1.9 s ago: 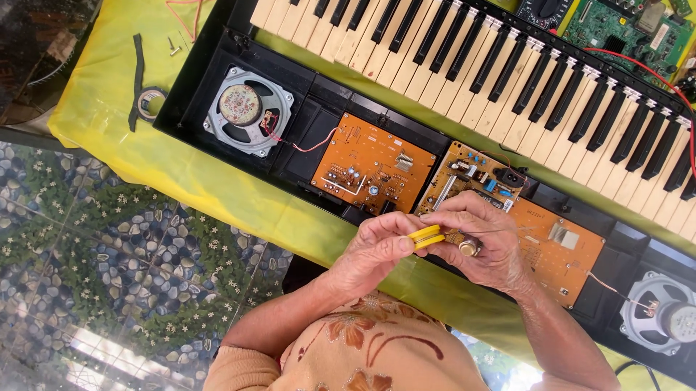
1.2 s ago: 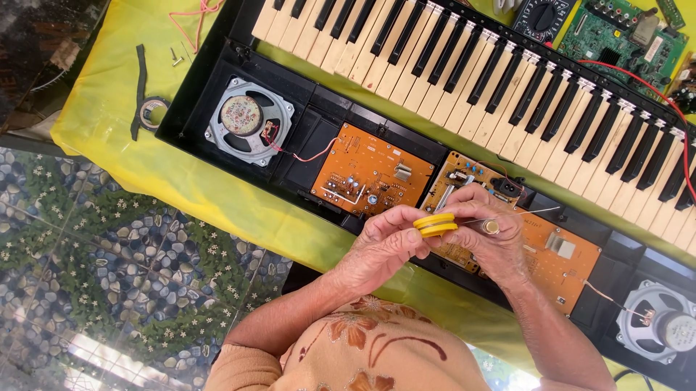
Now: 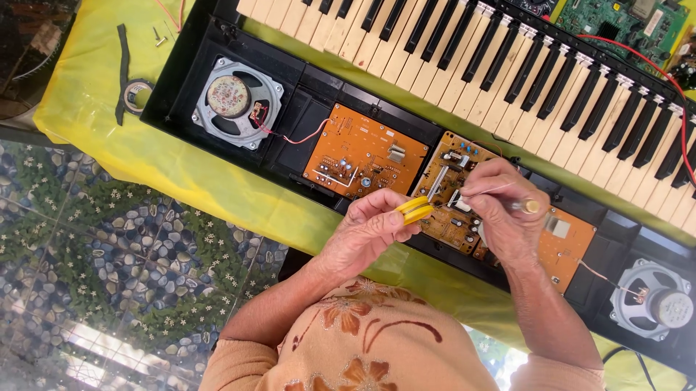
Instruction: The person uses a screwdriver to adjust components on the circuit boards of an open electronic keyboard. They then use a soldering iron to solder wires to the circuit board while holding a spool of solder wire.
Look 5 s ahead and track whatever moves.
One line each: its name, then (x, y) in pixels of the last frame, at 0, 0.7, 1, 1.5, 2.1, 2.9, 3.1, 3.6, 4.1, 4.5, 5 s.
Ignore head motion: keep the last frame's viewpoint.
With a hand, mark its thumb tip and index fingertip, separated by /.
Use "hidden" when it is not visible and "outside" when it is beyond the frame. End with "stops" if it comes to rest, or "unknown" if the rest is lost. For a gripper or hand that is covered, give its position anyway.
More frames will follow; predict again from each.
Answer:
yellow spool of solder wire: (414, 210) (411, 216) (411, 224) (406, 237) (402, 256) (393, 213) (392, 210) (386, 205) (385, 207) (377, 208) (400, 223)
clear screwdriver with brass cap: (520, 205) (547, 211) (537, 219) (548, 236) (461, 259) (451, 215) (448, 212) (476, 207) (479, 211) (489, 211) (458, 217)
left hand: (402, 215)/(408, 212) (400, 224)/(407, 221) (398, 231)/(404, 232) (394, 241)/(400, 241) (388, 257)/(393, 247) (373, 212)/(381, 207) (374, 211)/(384, 204) (370, 204)/(381, 196) (371, 207)/(379, 200) (365, 208)/(371, 202) (383, 222)/(390, 214)
right hand: (466, 197)/(465, 188) (497, 186)/(495, 185) (492, 192)/(488, 192) (502, 200)/(495, 206) (408, 268)/(413, 246) (401, 221)/(409, 205) (402, 216)/(409, 201) (427, 196)/(434, 191) (432, 192)/(432, 192) (441, 194)/(442, 193) (409, 239)/(413, 200)

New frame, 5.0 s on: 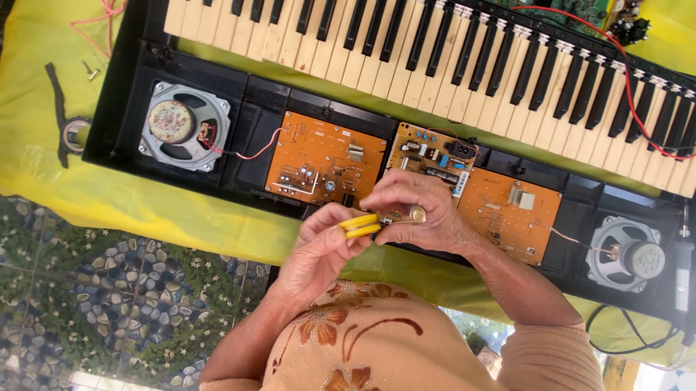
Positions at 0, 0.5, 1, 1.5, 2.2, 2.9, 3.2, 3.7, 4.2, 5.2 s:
yellow spool of solder wire: (360, 226) (367, 222) (362, 221) (351, 229) (334, 229) (333, 221) (348, 230) (357, 223) (358, 216) (352, 225)
clear screwdriver with brass cap: (412, 212) (416, 216) (412, 216) (413, 227) (426, 222) (425, 213) (395, 242) (401, 243) (398, 234) (391, 242)
left hand: (345, 227)/(353, 217) (348, 226)/(361, 217) (346, 225)/(361, 214) (335, 235)/(341, 226) (317, 233)/(323, 228) (318, 228)/(320, 221) (356, 244)/(340, 227) (354, 241)/(352, 212) (350, 235)/(351, 211) (346, 237)/(345, 223)
right hand: (369, 242)/(365, 202) (368, 231)/(370, 209) (366, 228)/(369, 208) (363, 228)/(366, 221) (379, 215)/(375, 215) (383, 220)/(376, 201) (365, 240)/(358, 210) (372, 226)/(363, 207) (371, 218)/(361, 201) (369, 222)/(353, 207)

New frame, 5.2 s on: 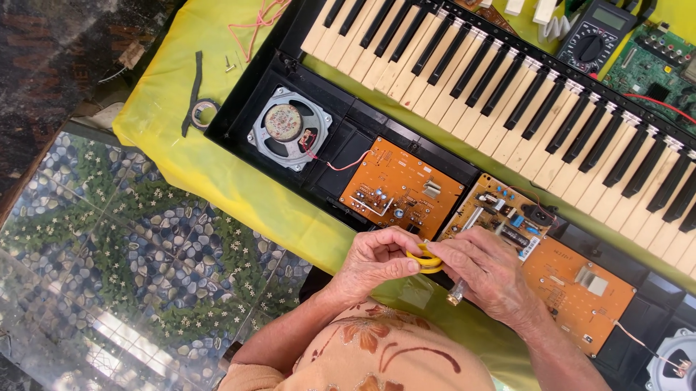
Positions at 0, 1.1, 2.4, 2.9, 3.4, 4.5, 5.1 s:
yellow spool of solder wire: (425, 258) (354, 224) (365, 276) (370, 281) (366, 279) (365, 282) (363, 286)
clear screwdriver with brass cap: (460, 287) (538, 311) (485, 272) (484, 272) (482, 274) (467, 266) (458, 263)
left hand: (417, 268)/(417, 254) (356, 241)/(350, 227) (364, 299)/(361, 279) (365, 303)/(363, 289) (362, 301)/(360, 287) (360, 298)/(355, 287) (355, 301)/(350, 291)
right hand: (442, 261)/(431, 242) (509, 355)/(523, 281) (432, 263)/(442, 249) (437, 265)/(431, 263) (436, 271)/(428, 263) (425, 265)/(428, 264) (425, 261)/(426, 265)

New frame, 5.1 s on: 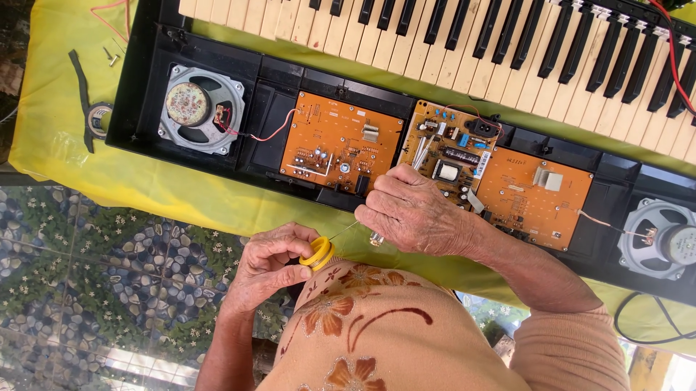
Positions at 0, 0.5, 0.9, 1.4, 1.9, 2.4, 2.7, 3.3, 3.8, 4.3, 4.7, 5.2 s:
yellow spool of solder wire: (318, 253) (286, 239) (279, 226) (275, 221) (273, 217) (276, 218) (279, 221) (283, 218) (282, 185) (269, 163) (281, 161) (287, 163)
clear screwdriver with brass cap: (398, 201) (393, 199) (391, 212) (360, 205) (347, 201) (344, 200) (342, 199) (346, 202) (384, 174) (368, 148) (366, 151) (360, 162)
left hand: (313, 271)/(307, 262) (286, 257)/(283, 249) (282, 242)/(275, 234) (281, 236)/(271, 232) (279, 228)/(272, 228) (283, 228)/(276, 227) (286, 232)/(278, 229) (288, 230)/(280, 230) (292, 202)/(282, 197) (277, 179)/(267, 170) (289, 177)/(270, 167) (290, 180)/(274, 168)
right hand: (362, 209)/(369, 213) (363, 225)/(366, 203) (373, 240)/(370, 206) (352, 222)/(352, 205) (344, 218)/(340, 204) (341, 216)/(336, 199) (341, 219)/(334, 200) (344, 225)/(340, 204) (377, 192)/(371, 172) (363, 155)/(363, 142) (360, 159)/(359, 146) (351, 176)/(349, 157)

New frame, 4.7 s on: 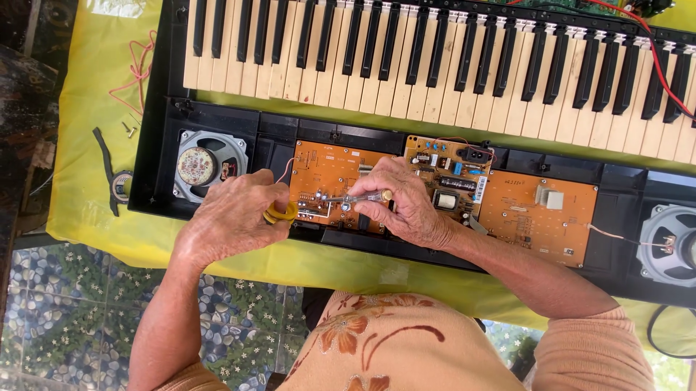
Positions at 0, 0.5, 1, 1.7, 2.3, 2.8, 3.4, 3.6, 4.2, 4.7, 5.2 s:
yellow spool of solder wire: (282, 213) (288, 214) (297, 211) (294, 215) (295, 214) (296, 210) (323, 210) stops
clear screwdriver with brass cap: (359, 198) (354, 207) (350, 217) (355, 213) (352, 215) (368, 203) stops
left hand: (291, 226)/(273, 219) (292, 230)/(276, 220) (302, 222)/(287, 212) (298, 229)/(285, 218) (298, 228)/(285, 217) (297, 227)/(286, 217) (322, 226)/(312, 217) (326, 224)/(315, 211) stops
right hand: (353, 205)/(352, 193) (347, 221)/(344, 204) (341, 230)/(334, 213) (348, 228)/(346, 208) (346, 231)/(341, 213) (363, 217)/(362, 200) (361, 212)/(364, 198) (361, 213)/(363, 198) stops

